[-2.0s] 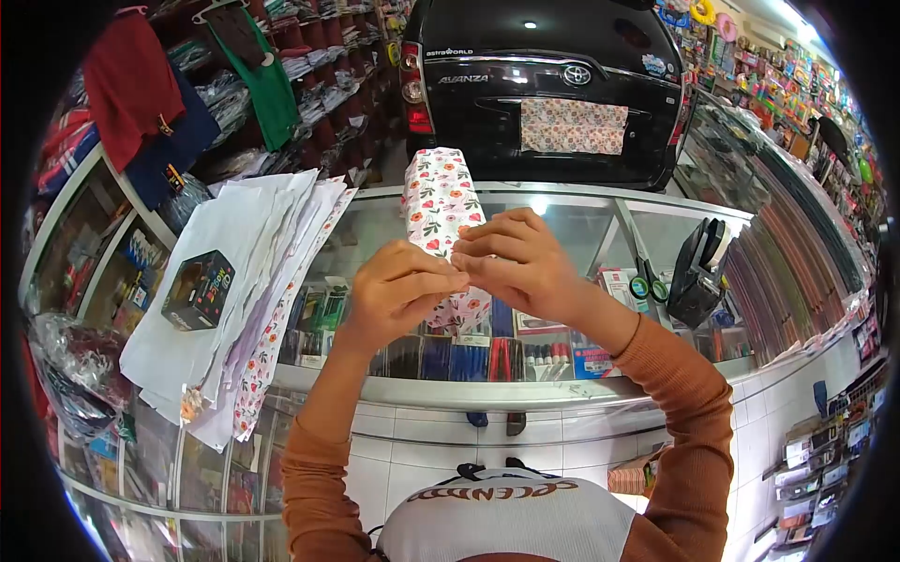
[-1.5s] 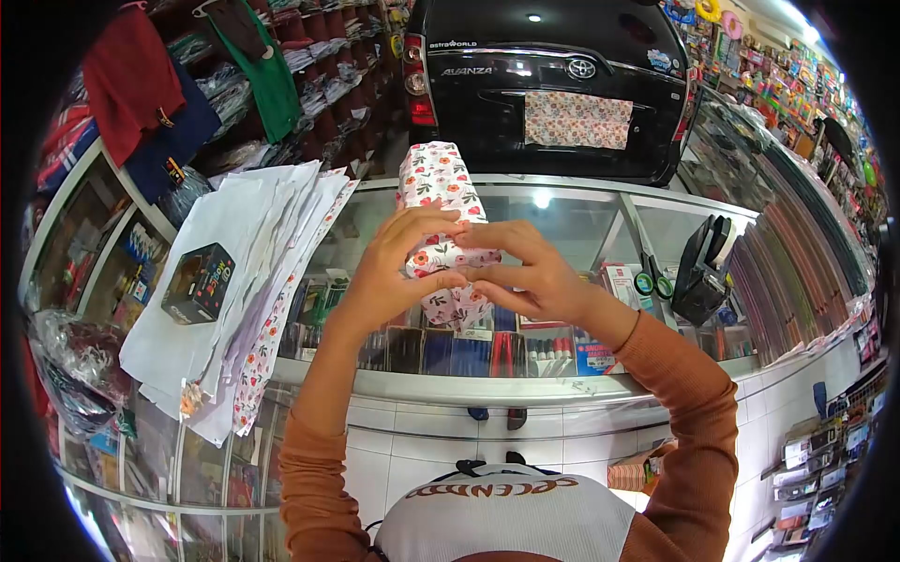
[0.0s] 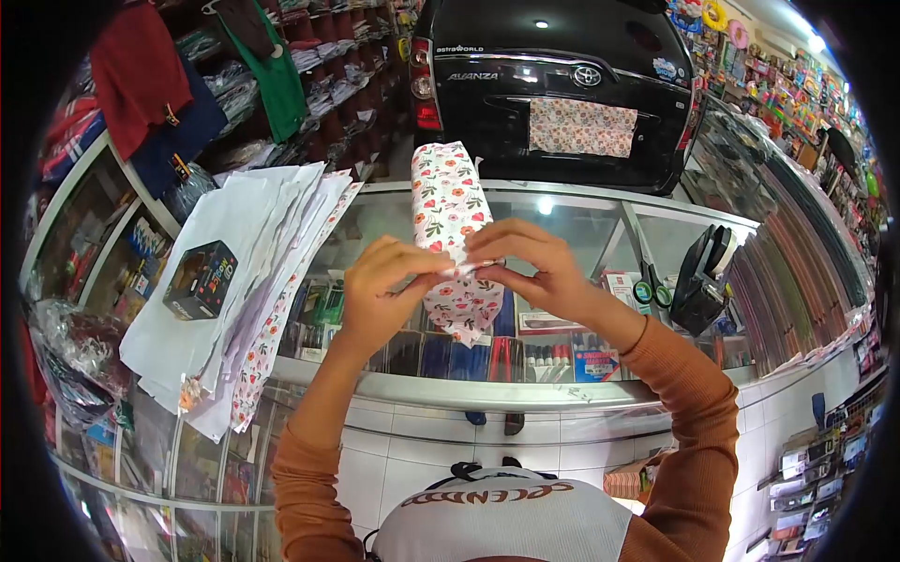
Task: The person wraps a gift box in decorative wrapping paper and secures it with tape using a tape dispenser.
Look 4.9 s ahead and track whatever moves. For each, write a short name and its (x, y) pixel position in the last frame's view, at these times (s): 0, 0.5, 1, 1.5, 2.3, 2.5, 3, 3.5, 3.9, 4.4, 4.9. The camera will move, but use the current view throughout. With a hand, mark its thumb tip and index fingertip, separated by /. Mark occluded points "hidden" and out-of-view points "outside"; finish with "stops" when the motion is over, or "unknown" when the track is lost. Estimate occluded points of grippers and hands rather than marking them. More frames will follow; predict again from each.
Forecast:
gift box in floral wrapping paper: (453, 225) (451, 221) (451, 222) (447, 224) (447, 225) (447, 230) (439, 232) (412, 243) (431, 241) (440, 238) (445, 238)
left hand: (439, 280)/(448, 266) (458, 302)/(463, 287) (471, 306)/(470, 281) (432, 293)/(448, 275) (466, 284)/(453, 248) (462, 290)/(459, 249) (434, 280)/(424, 256) (404, 307)/(383, 258) (422, 298)/(396, 265) (421, 303)/(409, 262) (433, 295)/(411, 259)
right hand: (481, 282)/(473, 255) (490, 278)/(476, 263) (476, 289)/(462, 271) (485, 285)/(471, 269) (485, 280)/(488, 257) (469, 275)/(487, 253) (480, 308)/(488, 246) (450, 294)/(450, 247) (458, 295)/(462, 256) (469, 292)/(475, 252) (471, 292)/(479, 251)

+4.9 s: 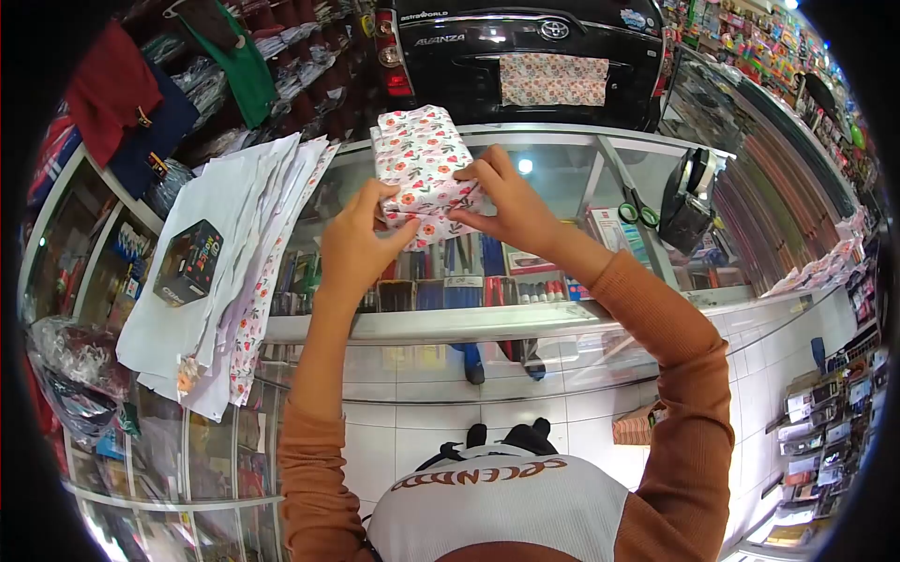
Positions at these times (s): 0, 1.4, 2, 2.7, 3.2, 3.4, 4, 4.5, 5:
strip of clear tape: hidden hidden (693, 215) (681, 223) (682, 234) (663, 260) (553, 289) (425, 273) (410, 265)
left hand: (417, 226)/(392, 193) (706, 182)/(678, 193) (697, 225)/(664, 240) (684, 231)/(665, 250) (673, 233)/(667, 254) (653, 240)/(652, 269) (548, 293)/(533, 306) (408, 285)/(400, 277) (390, 258)/(392, 235)
right hand: (454, 219)/(458, 177) (710, 228)/(722, 214) (711, 229)/(720, 201) (707, 233)/(703, 207) (704, 232)/(703, 200) (713, 239)/(723, 204) (565, 286)/(550, 269) (447, 276)/(458, 249) (427, 268)/(445, 253)

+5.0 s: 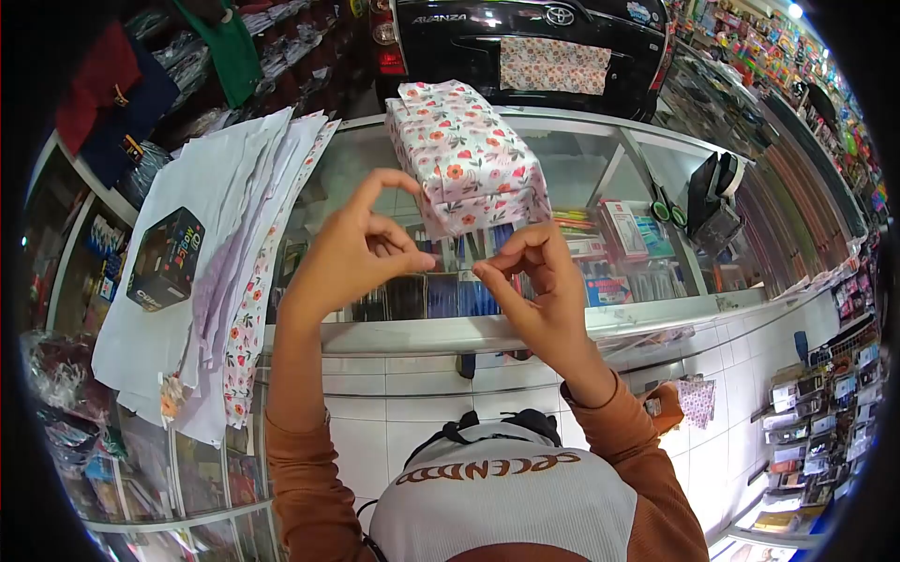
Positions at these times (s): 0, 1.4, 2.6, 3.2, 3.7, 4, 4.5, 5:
gift box in floral wrapping paper: (464, 157) (469, 154) (454, 164) (453, 163) (449, 147) (440, 137) (448, 147) (470, 165)
strip of clear tape: (454, 266) (478, 238) hidden hidden hidden hidden hidden hidden
left hand: (427, 257)/(428, 227) (436, 221)/(440, 215) (517, 183)/(552, 163) (520, 176)/(564, 141) (480, 196)/(471, 145) (474, 190)/(456, 133) (461, 183)/(470, 153) (435, 145)/(455, 133)
right hand: (478, 270)/(501, 253) (499, 257)/(515, 236) (521, 193)/(525, 186) (517, 187)/(549, 141) (504, 191)/(493, 142) (494, 183)/(485, 142) (531, 168)/(504, 137) (543, 149)/(531, 123)

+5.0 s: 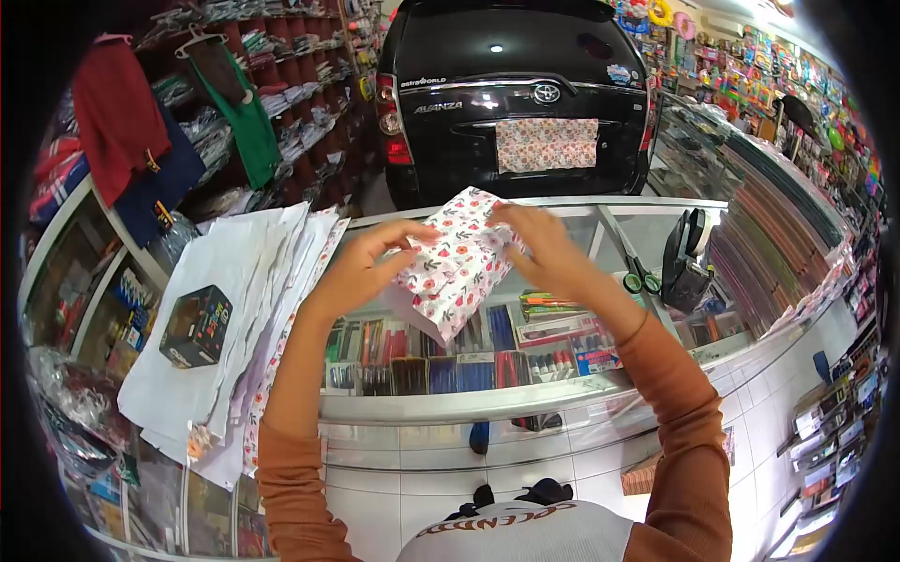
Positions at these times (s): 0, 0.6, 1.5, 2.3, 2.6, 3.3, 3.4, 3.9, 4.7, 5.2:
gift box in floral wrapping paper: (456, 263) (460, 258) (458, 254) (458, 250) (457, 252) (459, 243) (458, 240) (456, 245) stops
left hand: (417, 255)/(433, 243) (454, 284)/(434, 261) (451, 220)/(444, 216) (469, 189)/(460, 188) (481, 186)/(460, 192) (454, 282)/(431, 232) (456, 281)/(434, 234) (457, 287)/(438, 251) (472, 273)/(482, 232) (504, 252)/(505, 241)
right hand: (509, 247)/(497, 226) (478, 282)/(459, 238) (480, 285)/(470, 252) (481, 286)/(470, 253) (479, 285)/(472, 253) (480, 276)/(491, 224) (480, 274)/(492, 221) (479, 265)/(484, 235) (497, 263)/(514, 252) (506, 267)/(518, 255)

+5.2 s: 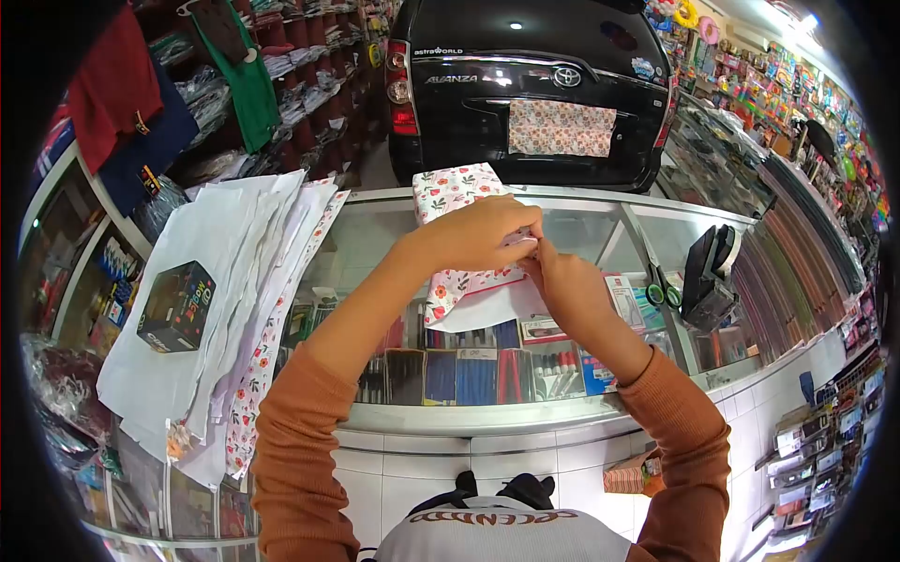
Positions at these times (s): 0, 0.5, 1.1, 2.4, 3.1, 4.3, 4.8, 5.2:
gift box in floral wrapping paper: (465, 236) (470, 235) (462, 234) (481, 229) (475, 236) (511, 224) (504, 216) (511, 219)
left hand: (529, 250)/(530, 237) (533, 248)/(527, 245) (514, 257)/(538, 158) (432, 247)/(422, 262) (434, 312)/(411, 322) (503, 272)/(527, 237) (490, 258)/(481, 208) (481, 262)/(460, 208)
right hand: (526, 265)/(541, 253) (547, 287)/(558, 298) (512, 256)/(498, 224) (459, 259)/(428, 229) (463, 258)/(430, 230) (539, 284)/(550, 237) (529, 255)/(519, 222) (493, 247)/(478, 206)

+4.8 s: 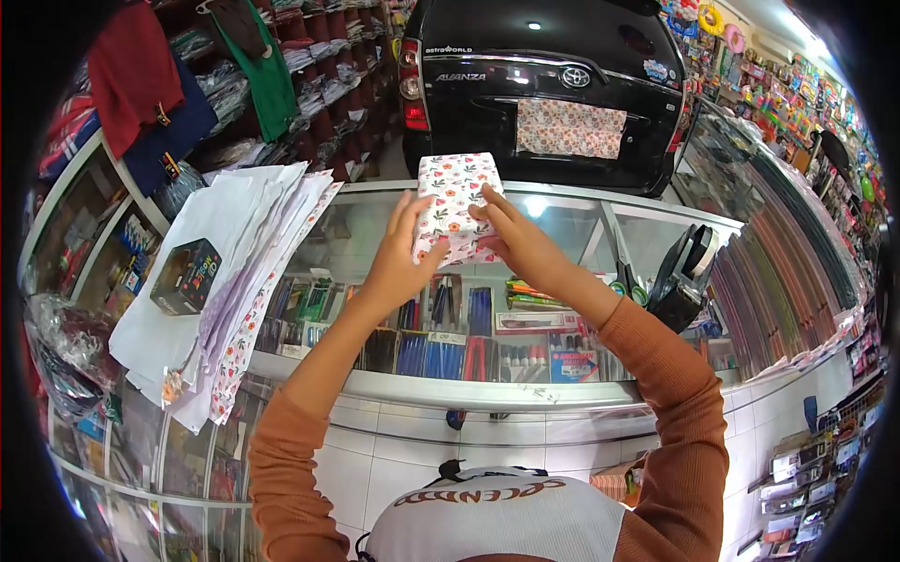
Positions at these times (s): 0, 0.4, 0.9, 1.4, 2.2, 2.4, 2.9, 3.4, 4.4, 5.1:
left hand: (443, 246)/(436, 200) (438, 249)/(420, 200) (411, 246)/(421, 215) (415, 230)/(400, 215) (418, 244)/(409, 217) (414, 255)/(409, 226) (399, 245)/(399, 231) (391, 264)/(392, 253) (404, 253)/(396, 214) (404, 258)/(389, 217)
right hand: (484, 245)/(473, 213) (446, 235)/(436, 199) (441, 220)/(425, 189) (430, 231)/(415, 203) (422, 236)/(416, 202) (424, 239)/(417, 203) (428, 227)/(425, 190) (416, 239)/(410, 203) (417, 252)/(403, 201) (416, 255)/(402, 202)

